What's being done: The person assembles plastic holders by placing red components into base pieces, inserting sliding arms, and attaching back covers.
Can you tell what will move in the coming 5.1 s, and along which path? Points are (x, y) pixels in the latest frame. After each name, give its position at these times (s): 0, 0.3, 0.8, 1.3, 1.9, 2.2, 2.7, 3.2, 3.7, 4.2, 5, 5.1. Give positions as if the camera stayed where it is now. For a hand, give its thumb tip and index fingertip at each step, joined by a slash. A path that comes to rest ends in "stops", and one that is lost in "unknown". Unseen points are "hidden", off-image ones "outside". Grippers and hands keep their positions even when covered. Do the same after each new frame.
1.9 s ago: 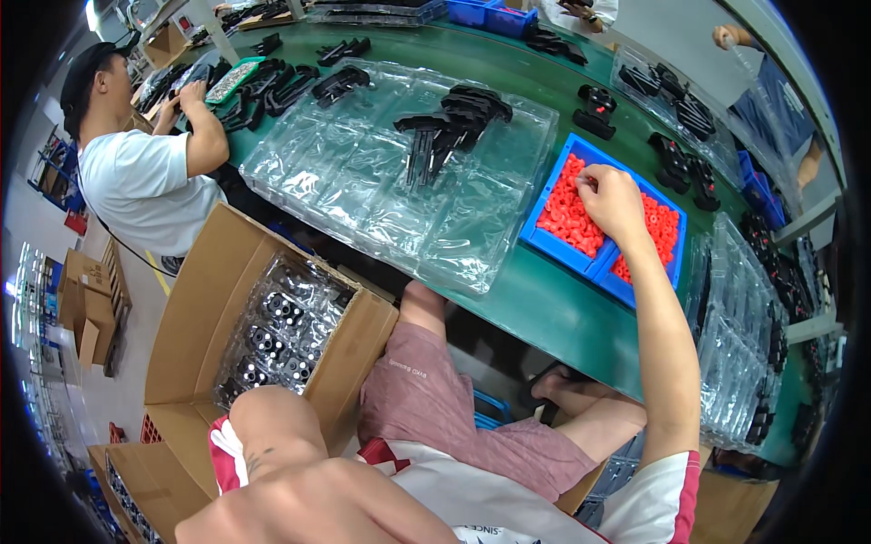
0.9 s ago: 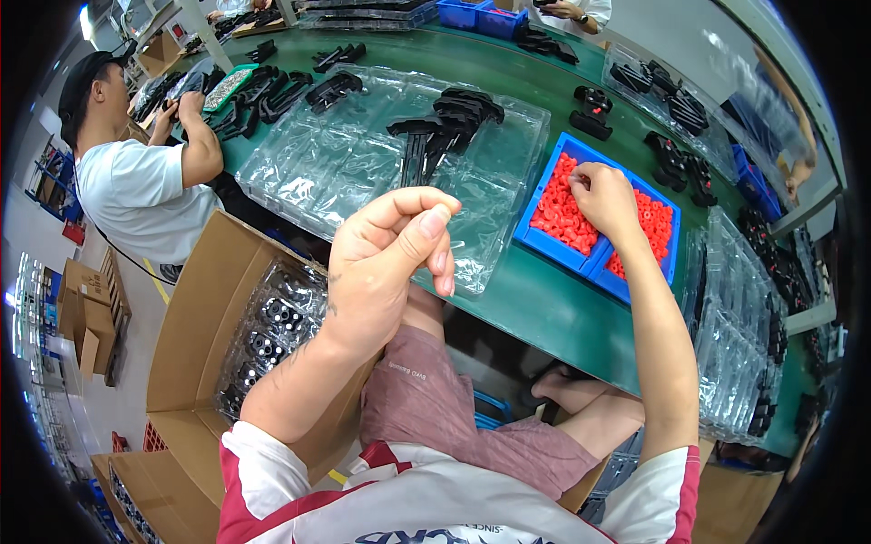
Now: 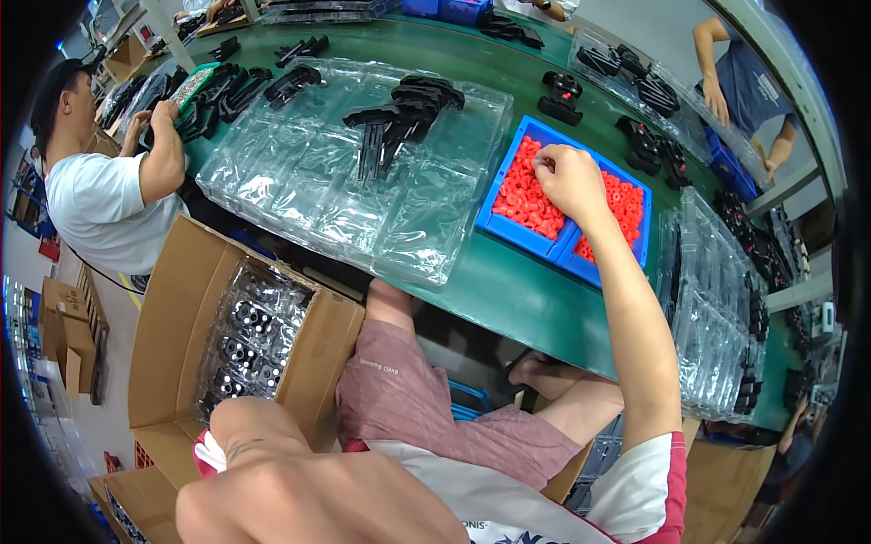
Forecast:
black plastic holder base: hidden hidden hidden hidden hidden hidden hidden (248, 315) (307, 387) (518, 368) (473, 377) (474, 378)
small red plastic latch: hidden hidden hidden hidden hidden hidden hidden hidden (548, 144) (547, 338) (473, 350) (473, 351)

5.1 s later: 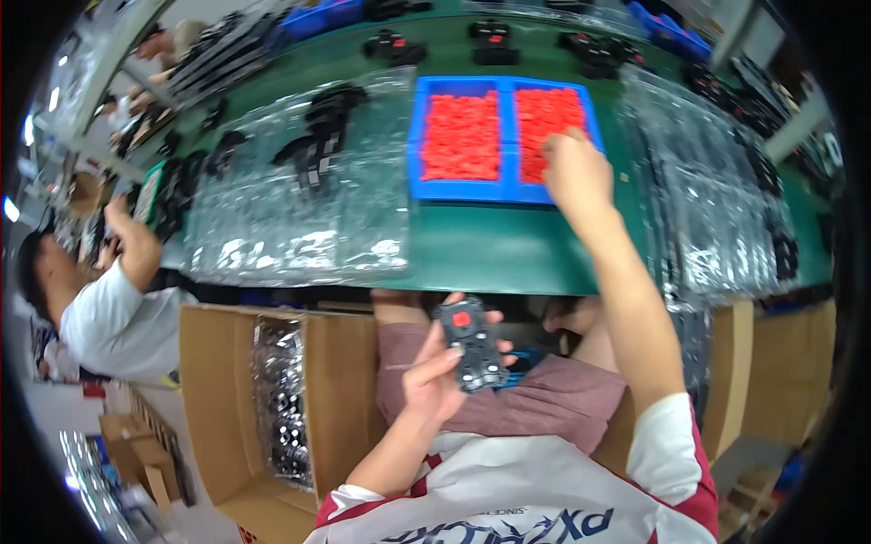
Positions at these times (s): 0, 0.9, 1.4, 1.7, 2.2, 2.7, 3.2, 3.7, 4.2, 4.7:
black plastic holder base: (472, 345) (339, 226) (270, 177) (272, 187) (275, 209) (465, 313) (476, 329) (486, 335) (463, 318) (460, 311)
small red plastic latch: (461, 320) (326, 201) (261, 165) (264, 172) (258, 187) (465, 279) (478, 301) (490, 309) (461, 290) (455, 283)
small red plastic gear: hidden hidden hidden hidden hidden (465, 313) (476, 333) (484, 341) hidden hidden
black sliding arm with wide jaw: hidden (306, 151) (306, 151) (309, 165) (312, 201) (523, 288) (572, 248) (487, 288) (461, 269) (454, 261)
black tweezers: hidden (549, 249) (545, 247) (545, 246) (546, 250) (572, 249) (640, 222) (553, 268) (620, 271) (544, 350)
left hand: (459, 352)/(466, 292) (334, 218)/(326, 190) (263, 171)/(268, 160) (265, 180)/(273, 165) (267, 207)/(269, 172) (463, 325)/(474, 246) (468, 327)/(482, 271) (478, 330)/(499, 294) (471, 324)/(473, 280) (463, 313)/(461, 273)
right hand: (562, 163)/(560, 157) (530, 250)/(526, 230) (537, 243)/(535, 231) (538, 243)/(536, 232) (537, 245)/(537, 233) (548, 254)/(532, 256) (611, 226)/(590, 215) (516, 281)/(504, 274) (601, 256)/(583, 275) (526, 353)/(512, 353)

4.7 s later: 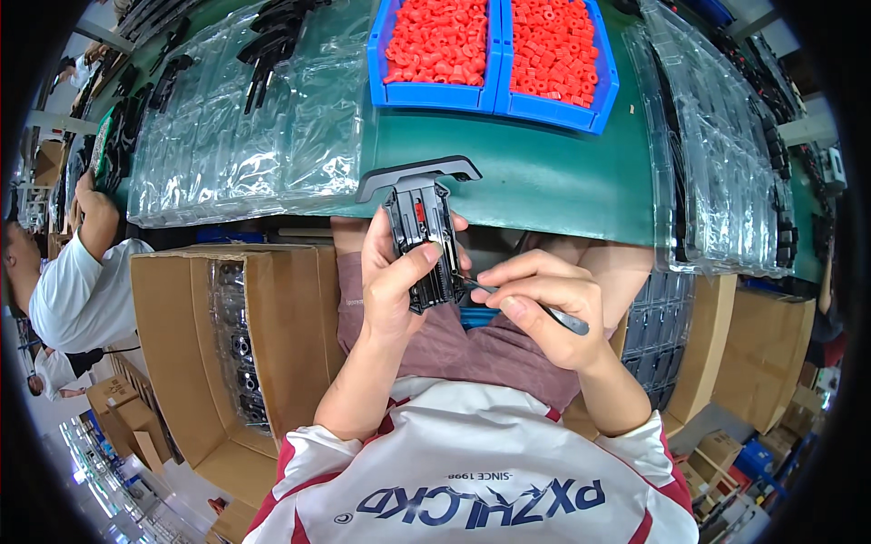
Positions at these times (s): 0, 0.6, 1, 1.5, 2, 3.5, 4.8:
black plastic holder base: (426, 248) (418, 243) (425, 247) (436, 250) (435, 249) (460, 259) (510, 267)
black sliding arm with wide jaw: (419, 184) (410, 177) (423, 182) (434, 183) (431, 182) (464, 198) (545, 213)
black tweezers: (531, 305) (522, 327) (528, 319) (509, 334) (502, 346) hidden hidden
left hand: (429, 251)/(428, 199) (416, 245)/(428, 194) (431, 254)/(431, 198) (441, 258)/(437, 196) (438, 253)/(441, 199) (457, 261)/(459, 201) (518, 264)/(508, 213)
right hand: (509, 307)/(490, 305) (499, 334)/(487, 329) (504, 328)/(486, 323) (478, 335)/(457, 331) (466, 347)/(453, 340) (738, 487)/(713, 520) (783, 405)/(764, 445)

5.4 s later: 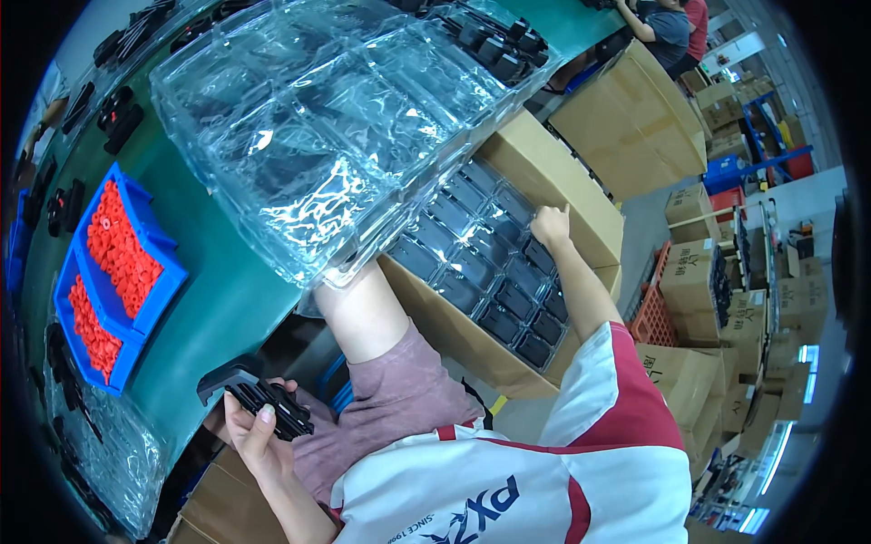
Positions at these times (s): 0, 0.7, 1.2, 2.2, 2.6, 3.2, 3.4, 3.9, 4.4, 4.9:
black plastic holder base: (272, 405) (273, 399) (269, 402) (255, 410) (229, 407) (225, 413) (229, 409) (249, 404) (274, 400) (295, 397)
small red plastic latch: hidden hidden hidden (234, 395) (209, 397) (203, 404) (207, 399) (229, 395) (252, 385) (275, 380)
small red plastic gear: hidden hidden hidden (258, 414) (233, 408) (228, 414) (232, 409) (254, 406) (278, 402) (299, 401)
black sliding arm with wide jaw: (234, 378) (233, 369) (230, 371) (216, 380) (187, 385) (184, 394) (187, 389) (206, 381) (235, 373) (258, 365)
black sliding arm with corner claws: hidden hidden hidden (476, 18) (250, 417) (258, 429) (263, 427) (279, 431) (319, 429) (335, 431)
black tweezers: hidden hidden hidden hidden hidden (298, 477) (304, 475) (322, 478) hidden hidden
left hand: (269, 410)/(242, 367) (269, 400)/(240, 360) (263, 405)/(238, 366) (255, 434)/(227, 389) (246, 438)/(205, 397) (240, 442)/(202, 404) (243, 439)/(205, 400) (254, 420)/(233, 400) (262, 404)/(246, 389) (280, 398)/(271, 372)
right hand: (534, 219)/(535, 223) (537, 197)/(534, 201) (550, 194)/(539, 193) (456, 2)/(460, 3) (296, 462)/(274, 454) (291, 461)/(267, 463) (298, 459)/(272, 462) (305, 465)/(282, 458) (377, 384)/(368, 382) (510, 190)/(519, 200)

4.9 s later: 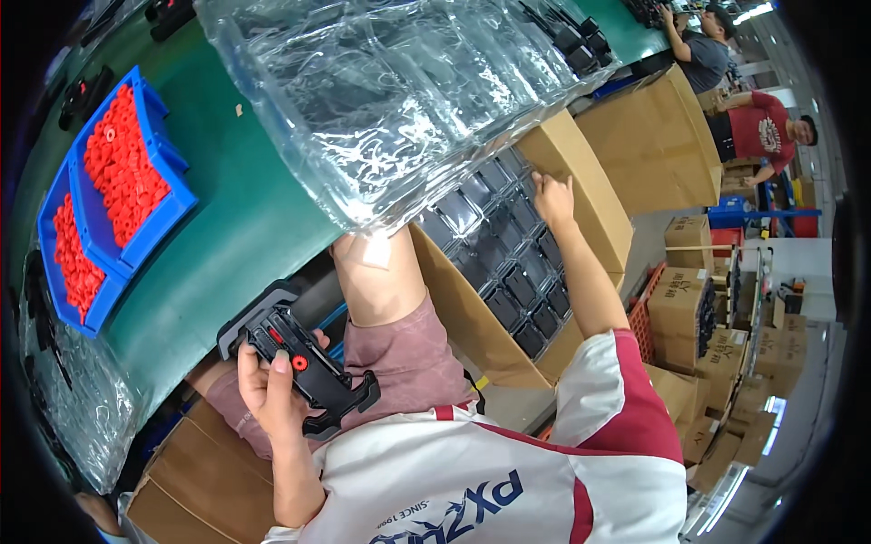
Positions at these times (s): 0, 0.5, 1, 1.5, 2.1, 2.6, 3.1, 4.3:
black plastic holder base: (295, 358) (291, 362) (291, 363) (293, 368) (286, 366) (323, 349) (314, 366) (285, 402)
black sliding arm with wide jaw: (259, 317) (257, 316) (256, 313) (262, 312) (248, 321) (262, 322) (245, 349) (255, 397)
black sliding arm with corner claws: (336, 400) (334, 395) (334, 396) (336, 398) (323, 398) (333, 406) (316, 431) (279, 433)
black plastic back cover: (550, 249) (551, 248) (552, 247) (553, 247) (564, 226) (427, 304) (302, 378) (298, 406)
left hand: (279, 358)/(271, 326) (281, 353)/(268, 323) (278, 352)/(266, 320) (284, 353)/(272, 319) (270, 357)/(263, 324) (282, 370)/(257, 337) (272, 392)/(248, 361) (240, 401)/(234, 372)
right hand: (534, 178)/(541, 189) (538, 151)/(540, 164) (571, 158)/(552, 163) (565, 224)/(566, 226) (572, 224)/(573, 226) (419, 294)/(385, 291) (289, 382)/(262, 366) (293, 426)/(295, 402)

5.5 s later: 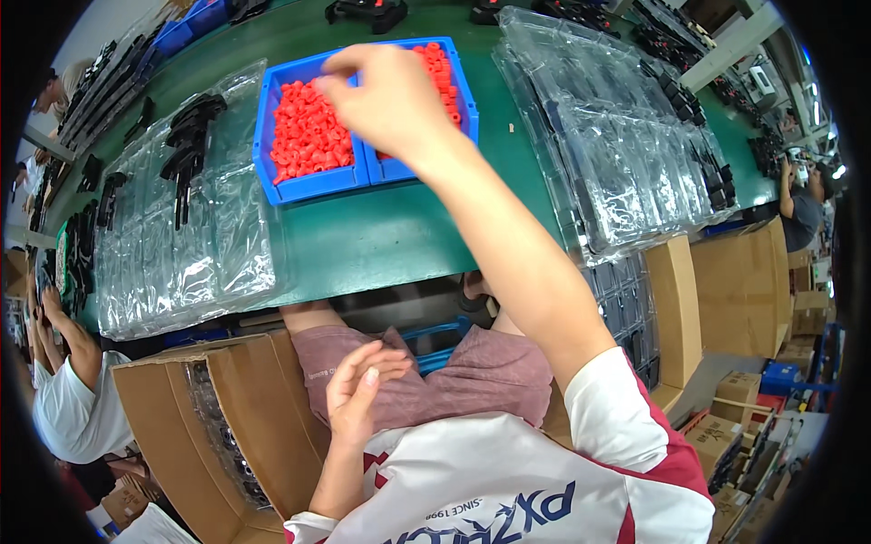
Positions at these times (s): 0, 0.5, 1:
left hand: (374, 374)/(377, 342) (162, 421)/(160, 408) (67, 256)/(79, 241)
right hand: (328, 89)/(338, 77) (309, 112)/(315, 114) (327, 117)/(333, 113)

